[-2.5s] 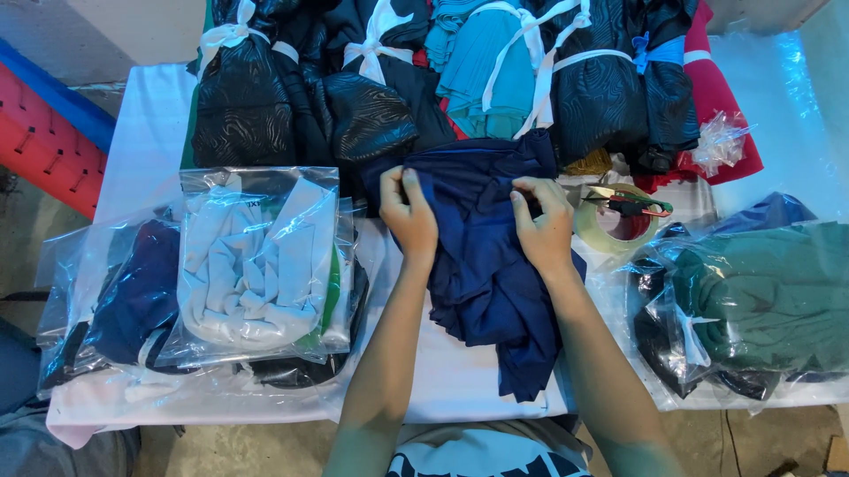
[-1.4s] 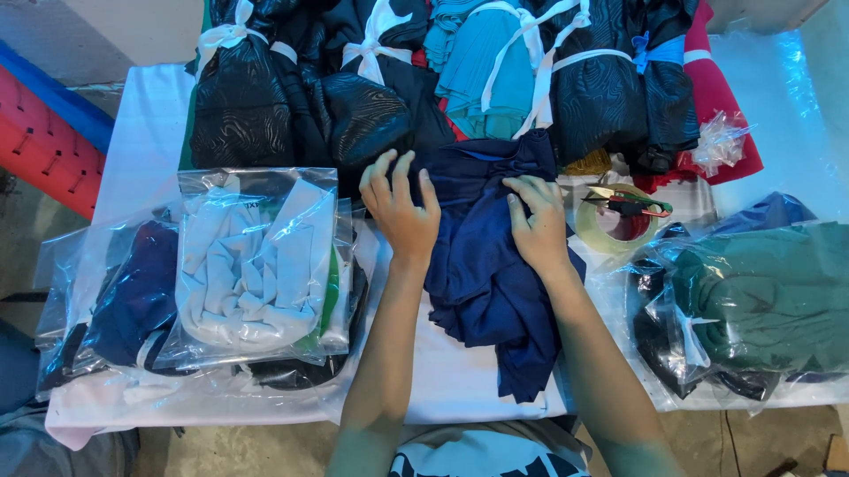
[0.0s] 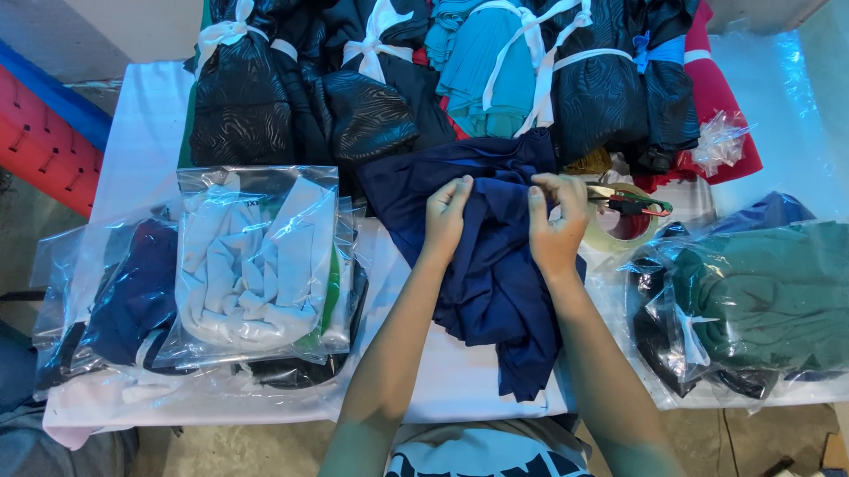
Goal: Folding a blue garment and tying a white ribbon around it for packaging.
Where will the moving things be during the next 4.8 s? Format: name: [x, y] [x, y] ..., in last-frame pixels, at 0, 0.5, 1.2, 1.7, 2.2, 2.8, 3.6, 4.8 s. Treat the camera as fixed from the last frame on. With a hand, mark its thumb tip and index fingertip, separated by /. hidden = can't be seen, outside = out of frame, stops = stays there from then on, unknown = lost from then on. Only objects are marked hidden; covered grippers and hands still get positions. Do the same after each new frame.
left hand: [469, 181]/[482, 200] [461, 172]/[477, 177] [509, 199]/[505, 197] [423, 165]/[434, 167] [358, 161]/[353, 152] [493, 191]/[490, 173] [385, 178]/[405, 159] [466, 188]/[458, 180]
right hand: [544, 184]/[538, 174] [509, 190]/[503, 193] [520, 189]/[514, 187] [554, 181]/[549, 178] [575, 183]/[573, 176] [541, 186]/[536, 169] [528, 188]/[523, 177] [541, 186]/[536, 164]

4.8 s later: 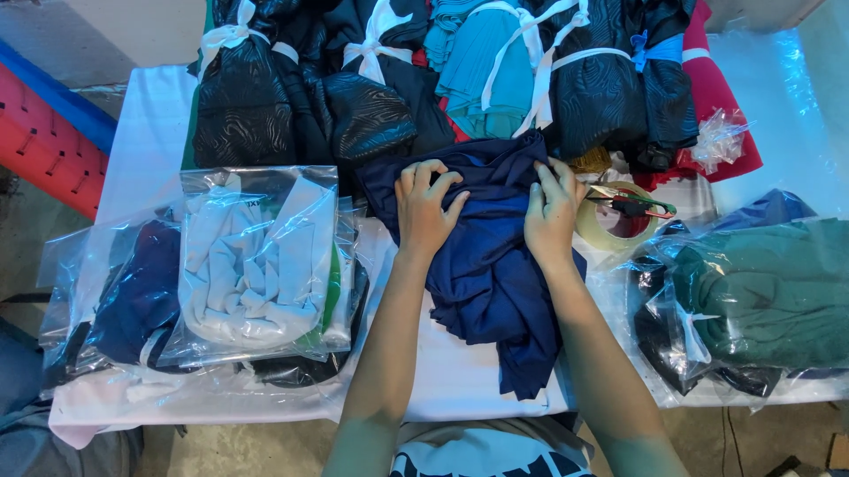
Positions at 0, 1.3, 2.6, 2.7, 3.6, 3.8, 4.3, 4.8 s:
navy blue garment: [486, 254] [493, 265] [493, 265] [497, 270] [540, 228] [545, 213] [503, 204] [503, 181]
left hand: [466, 188]/[458, 180] [495, 199]/[494, 192] [441, 168]/[435, 164] [426, 166]/[425, 163] [507, 217]/[498, 211] [485, 203]/[482, 217] [445, 142]/[462, 136] [541, 225]/[500, 176]
right hand: [541, 186]/[536, 164] [516, 188]/[522, 186] [521, 232]/[534, 237] [544, 222]/[539, 217] [638, 117]/[634, 101] [666, 124]/[666, 111] [589, 146]/[579, 140] [561, 139]/[562, 104]

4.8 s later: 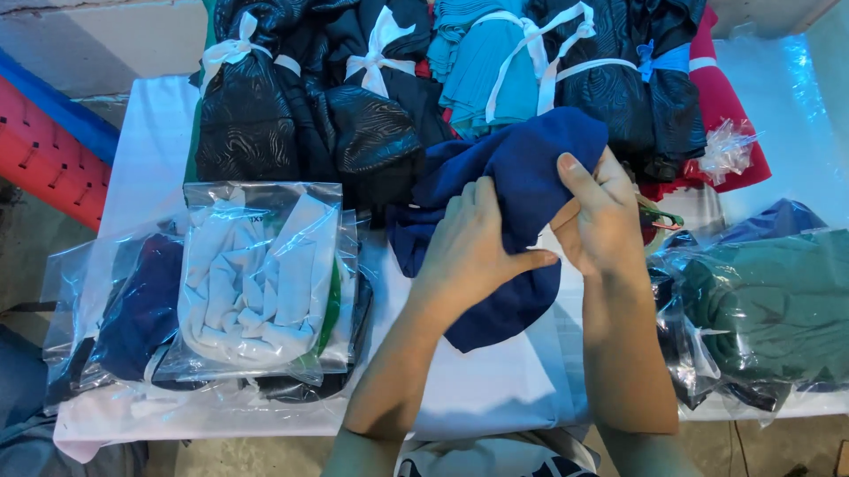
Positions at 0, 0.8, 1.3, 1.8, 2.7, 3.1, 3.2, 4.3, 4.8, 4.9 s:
navy blue garment: [511, 199] [559, 188] [541, 169] [515, 183] [554, 253] [564, 264] [569, 251] [568, 249] [612, 146] [605, 170]
left hand: [550, 244]/[507, 193] [493, 208]/[482, 175] [406, 146]/[408, 113] [418, 137]/[429, 135] [535, 268]/[528, 255] [575, 240]/[568, 220] [591, 258]/[584, 225] [519, 328]/[528, 283] [388, 163]/[400, 131] [402, 210]/[410, 188]
right hand: [570, 157]/[571, 121] [685, 140]/[715, 105] [700, 143]/[702, 125] [641, 127]/[623, 136] [685, 205]/[694, 197] [700, 216]/[711, 202] [703, 212]/[707, 193] [780, 232]/[785, 223] [817, 168]/outside [779, 195]/[810, 171]

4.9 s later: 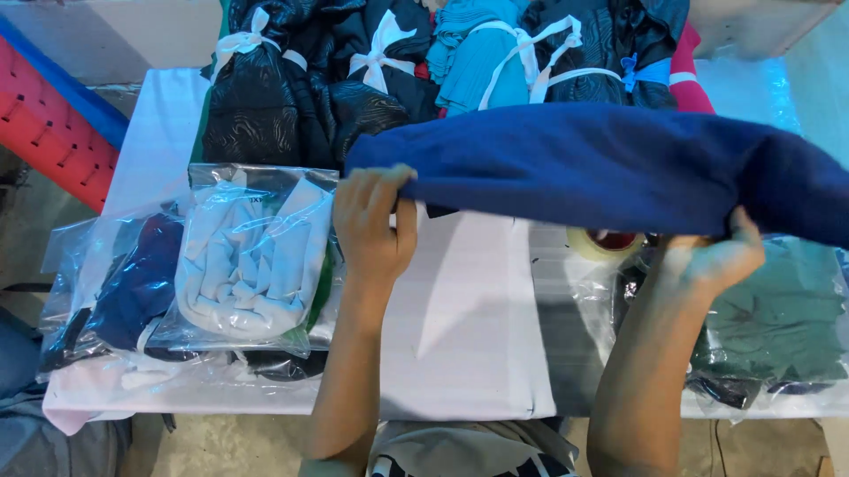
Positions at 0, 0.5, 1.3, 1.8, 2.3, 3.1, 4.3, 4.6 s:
navy blue garment: [584, 166] [544, 249] [511, 247] [551, 229] [547, 236] [547, 224] [552, 210] [557, 205]
left hand: [393, 191]/[402, 171] [487, 251]/[477, 240] [485, 248]/[491, 221] [523, 280]/[525, 279] [505, 273]/[493, 280] [452, 259]/[462, 250] [529, 215]/[521, 206] [524, 211]/[507, 228]
right hand: [747, 198]/[775, 177] [723, 222]/[715, 218] [586, 162]/[588, 167] [783, 189]/[763, 197] [719, 146]/[732, 136] [504, 279]/[500, 250] [529, 247]/[533, 268] [543, 217]/[537, 225]

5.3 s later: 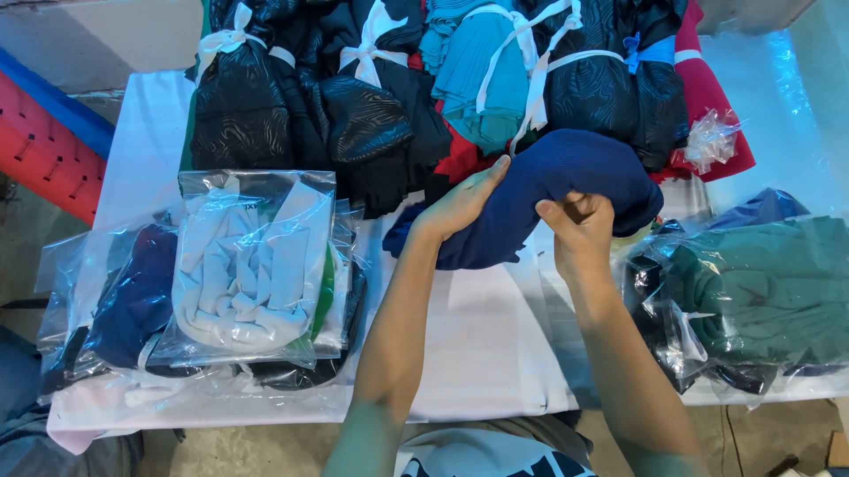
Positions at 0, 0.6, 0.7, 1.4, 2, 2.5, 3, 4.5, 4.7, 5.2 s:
navy blue garment: [544, 183] [523, 140] [519, 150] [493, 213] [488, 196] [453, 178] [357, 154] [442, 185] [441, 187] [455, 187]
white ribbon: [539, 73] [539, 73] [539, 73] [539, 73] [539, 73] [539, 73] [539, 73] [539, 66] [550, 70] [558, 138]
left hand: [505, 153]/[521, 183] [507, 187]/[481, 120] [504, 191]/[475, 125] [498, 175]/[504, 153] [488, 148]/[452, 121] [436, 174]/[420, 96] [344, 182]/[391, 132] [432, 143]/[431, 121] [432, 144]/[428, 121] [457, 146]/[441, 120]
right hand: [538, 194]/[553, 207] [528, 170]/[544, 125] [514, 177]/[524, 164] [523, 150]/[518, 189] [517, 145]/[512, 139] [491, 194]/[508, 120] [652, 121]/[654, 106] [514, 111]/[519, 92] [533, 103]/[540, 86] [583, 135]/[591, 113]

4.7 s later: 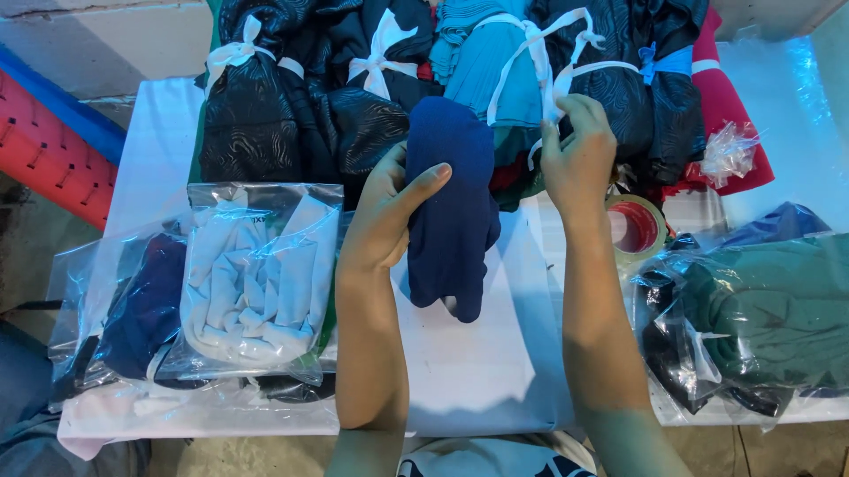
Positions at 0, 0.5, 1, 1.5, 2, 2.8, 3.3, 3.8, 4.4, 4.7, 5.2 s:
navy blue garment: [451, 205] [462, 203] [489, 210] [501, 222] [499, 214] [500, 197] [508, 193] [501, 205] [502, 218] stops
white ribbon: [562, 85] [572, 159] [522, 186] [501, 165] [505, 156] [505, 149] [515, 153] [507, 174] [481, 157] [484, 154] [501, 175]
left hand: [442, 165]/[438, 138] [467, 166]/[451, 135] [534, 233]/[510, 168] [534, 221]/[525, 174] [476, 137]/[519, 172] [495, 141]/[485, 137] [496, 146]/[493, 126] [496, 160]/[494, 178] [507, 164]/[500, 190] [508, 159]/[497, 194] [507, 171]/[510, 178]
right hand: [545, 117]/[552, 99] [597, 154]/[605, 131] [542, 188]/[542, 172] [631, 170]/[620, 145] [541, 161]/[540, 155] [547, 158]/[533, 145] [524, 155]/[550, 123] [549, 170]/[560, 140] [515, 186]/[505, 164] [524, 167]/[507, 151] [498, 190]/[485, 191]

